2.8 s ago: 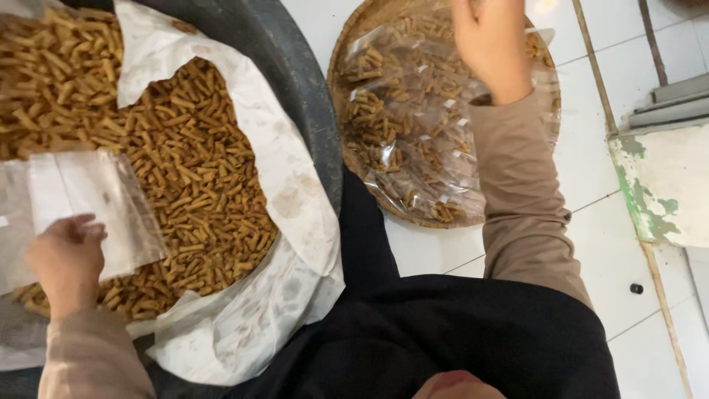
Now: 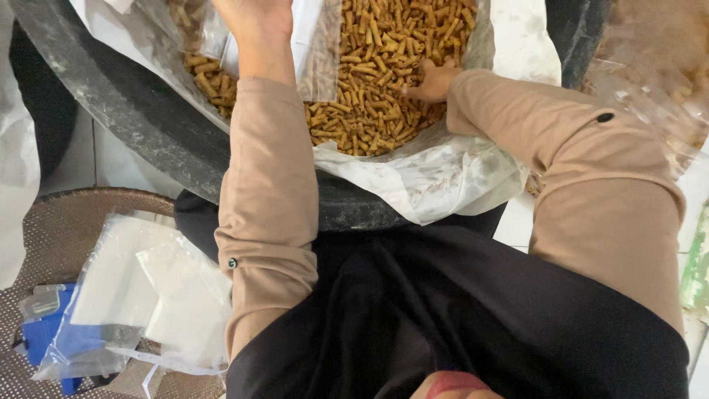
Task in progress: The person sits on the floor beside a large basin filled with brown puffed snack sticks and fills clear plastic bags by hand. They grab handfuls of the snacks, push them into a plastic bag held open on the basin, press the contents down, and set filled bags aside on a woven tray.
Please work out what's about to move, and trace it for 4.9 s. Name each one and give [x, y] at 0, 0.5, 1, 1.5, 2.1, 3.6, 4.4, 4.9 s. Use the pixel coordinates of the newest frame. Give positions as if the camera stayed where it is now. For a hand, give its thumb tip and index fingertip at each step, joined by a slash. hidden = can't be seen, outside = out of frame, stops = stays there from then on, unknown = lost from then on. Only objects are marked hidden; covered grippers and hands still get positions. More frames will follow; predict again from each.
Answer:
handful of snack sticks: hidden hidden [390, 138] [384, 105] outside hidden hidden hidden
right hand: [399, 90]/[426, 61] [400, 143]/[404, 94] [385, 156]/[379, 136] [378, 115]/[368, 113] outside outside outside outside

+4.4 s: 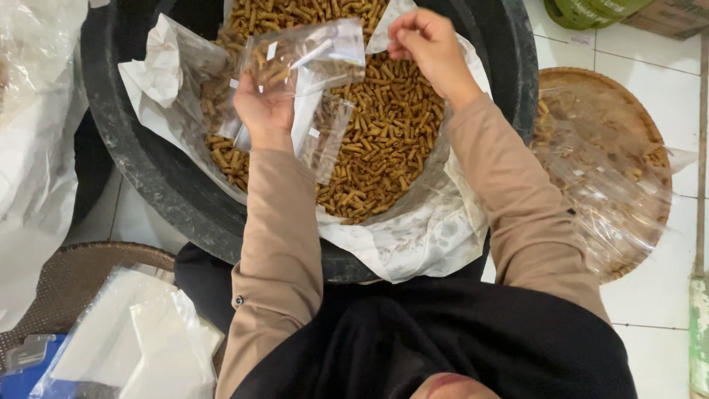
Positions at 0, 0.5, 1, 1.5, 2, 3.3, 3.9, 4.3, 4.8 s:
clear plastic bag: [305, 58] [308, 43] [313, 41] [315, 37] [312, 43] [312, 28] [331, 36] [441, 83] outside
handful of snack sticks: hidden hidden [382, 124] [396, 58] outside hidden hidden hidden hidden
left hand: [247, 71]/[258, 52] [246, 64]/[259, 46] [250, 73]/[268, 50] [249, 80]/[268, 54] [254, 91]/[274, 59] [271, 54]/[282, 46] [292, 60]/[307, 51] [371, 105]/[366, 97] [333, 168]/[323, 127]
right hand: [389, 45]/[382, 44] [352, 70]/[379, 36] [375, 141]/[377, 111] [386, 65]/[383, 57] outside [381, 17]/outside [400, 37]/[394, 15] [464, 120]/[474, 63] [697, 119]/outside

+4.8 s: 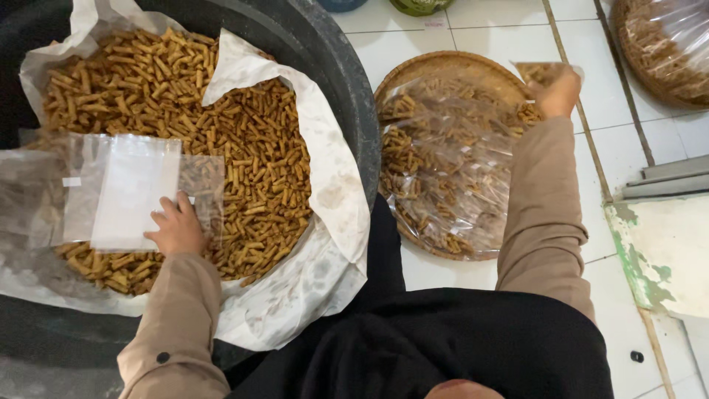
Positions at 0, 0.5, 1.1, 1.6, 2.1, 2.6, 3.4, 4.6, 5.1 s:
clear plastic bag: [542, 79] [517, 106] hidden hidden hidden hidden hidden hidden hidden
clear plastic bag: [186, 197] [166, 178] [121, 140] [75, 181] [92, 139] [179, 91] [25, 193] [96, 146] [97, 140]
left hand: [209, 232]/[178, 195] [197, 203]/[188, 196] [98, 152]/[83, 148] [24, 168]/[60, 146] [73, 159]/[88, 122] [167, 146]/[199, 126] outside outside/[46, 166] outside/[53, 179]
right hand: [523, 78]/[547, 60] [498, 55]/[507, 41] [121, 156]/[92, 140] [126, 193]/[95, 183] [144, 186]/[95, 164] [157, 128]/[138, 79] [118, 191]/[102, 183] [236, 242]/[213, 197] [241, 239]/[217, 222]

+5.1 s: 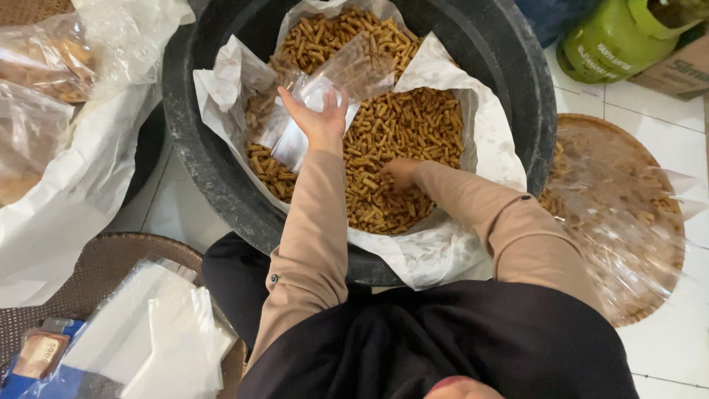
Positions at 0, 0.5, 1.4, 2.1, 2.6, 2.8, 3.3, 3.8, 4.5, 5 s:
clear plastic bag: [346, 78] [354, 81] [339, 64] [323, 60] [333, 61] [338, 64] [364, 78] [363, 91] [357, 84] [363, 88]
handful of snack sticks: [391, 180] [438, 54] hidden hidden hidden hidden hidden hidden hidden hidden
handful of snack sticks: hidden hidden hidden hidden [377, 207] [404, 171] [400, 51] hidden hidden hidden
handful of snack sticks: hidden hidden hidden hidden hidden hidden hidden hidden [428, 164] [447, 58]
left hand: [278, 90]/[296, 95] [287, 92]/[304, 100] [265, 89]/[308, 65] [252, 83]/[289, 58] [263, 83]/[298, 66] [269, 85]/[299, 73] [298, 96]/[329, 86] [303, 81]/[328, 70] [313, 71]/[328, 67] [321, 98]/[333, 85]
right hand: [394, 200]/[376, 179] [435, 70]/[425, 49] [416, 20]/[407, 18] [346, 229]/[318, 222] [384, 221]/[375, 216] [404, 180]/[402, 178] [427, 23]/[413, 25] [472, 31]/[448, 36] [419, 181]/[413, 165] [458, 50]/[455, 35]

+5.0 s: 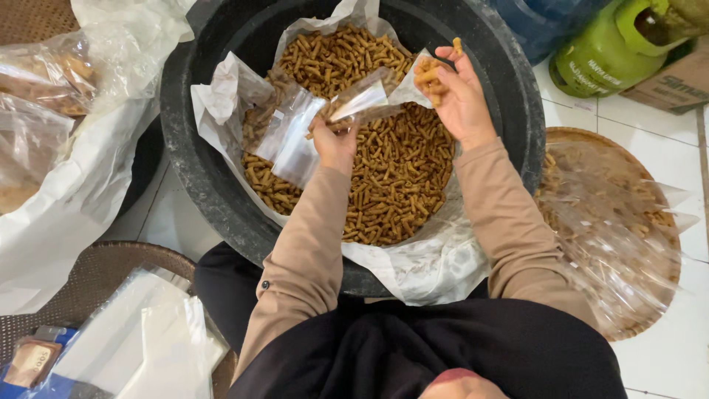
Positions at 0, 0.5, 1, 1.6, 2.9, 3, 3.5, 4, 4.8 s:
clear plastic bag: [354, 104] [371, 108] [379, 109] [349, 105] [317, 97] [323, 97] [339, 108] [345, 100] [372, 99]
left hand: [313, 113]/[326, 101] [325, 107]/[338, 100] [353, 99]/[366, 96] [324, 103]/[345, 87] [281, 123]/[294, 101] [283, 124]/[297, 102] [299, 123]/[314, 112] [307, 118]/[322, 102] [336, 106]/[358, 91]
right hand: [442, 70]/[440, 56] [416, 99]/[411, 96] [397, 118]/[385, 93] [370, 114]/[362, 104] unknown

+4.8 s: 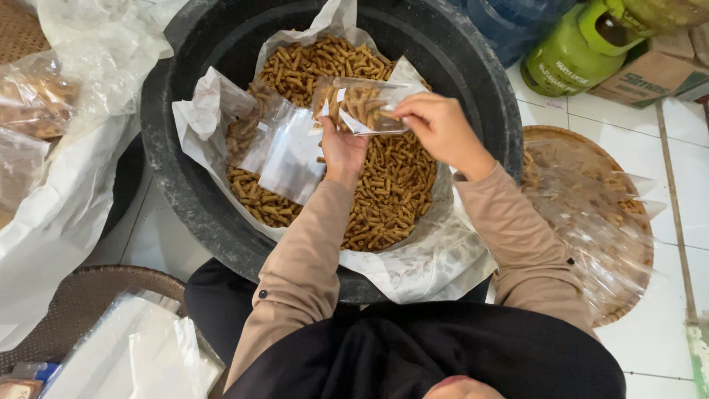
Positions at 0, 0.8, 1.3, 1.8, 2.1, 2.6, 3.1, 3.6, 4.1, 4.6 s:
clear plastic bag: [358, 107] [652, 133] [634, 173] hidden hidden hidden hidden hidden hidden hidden
clear plastic bag: hidden hidden [310, 143] [296, 131] [287, 107] [325, 117] [351, 123] [348, 113] [370, 101] [327, 122]
left hand: [322, 116]/[342, 100] [357, 196]/[342, 181] [341, 178]/[336, 156] [301, 147]/[303, 150] [290, 128]/[289, 128] [321, 108]/[311, 100] [334, 98]/[330, 105] [391, 137]/[379, 109] [373, 113]/[376, 110] [273, 82]/[270, 84]
right hand: [405, 118]/[397, 106] [635, 149]/[676, 127] [634, 148]/[648, 143] [630, 105]/[629, 95] [509, 64]/[510, 55] [388, 122]/[386, 114] [385, 133]/[377, 119] [381, 134]/[362, 111] [375, 119]/[374, 93] [382, 134]/[360, 126]

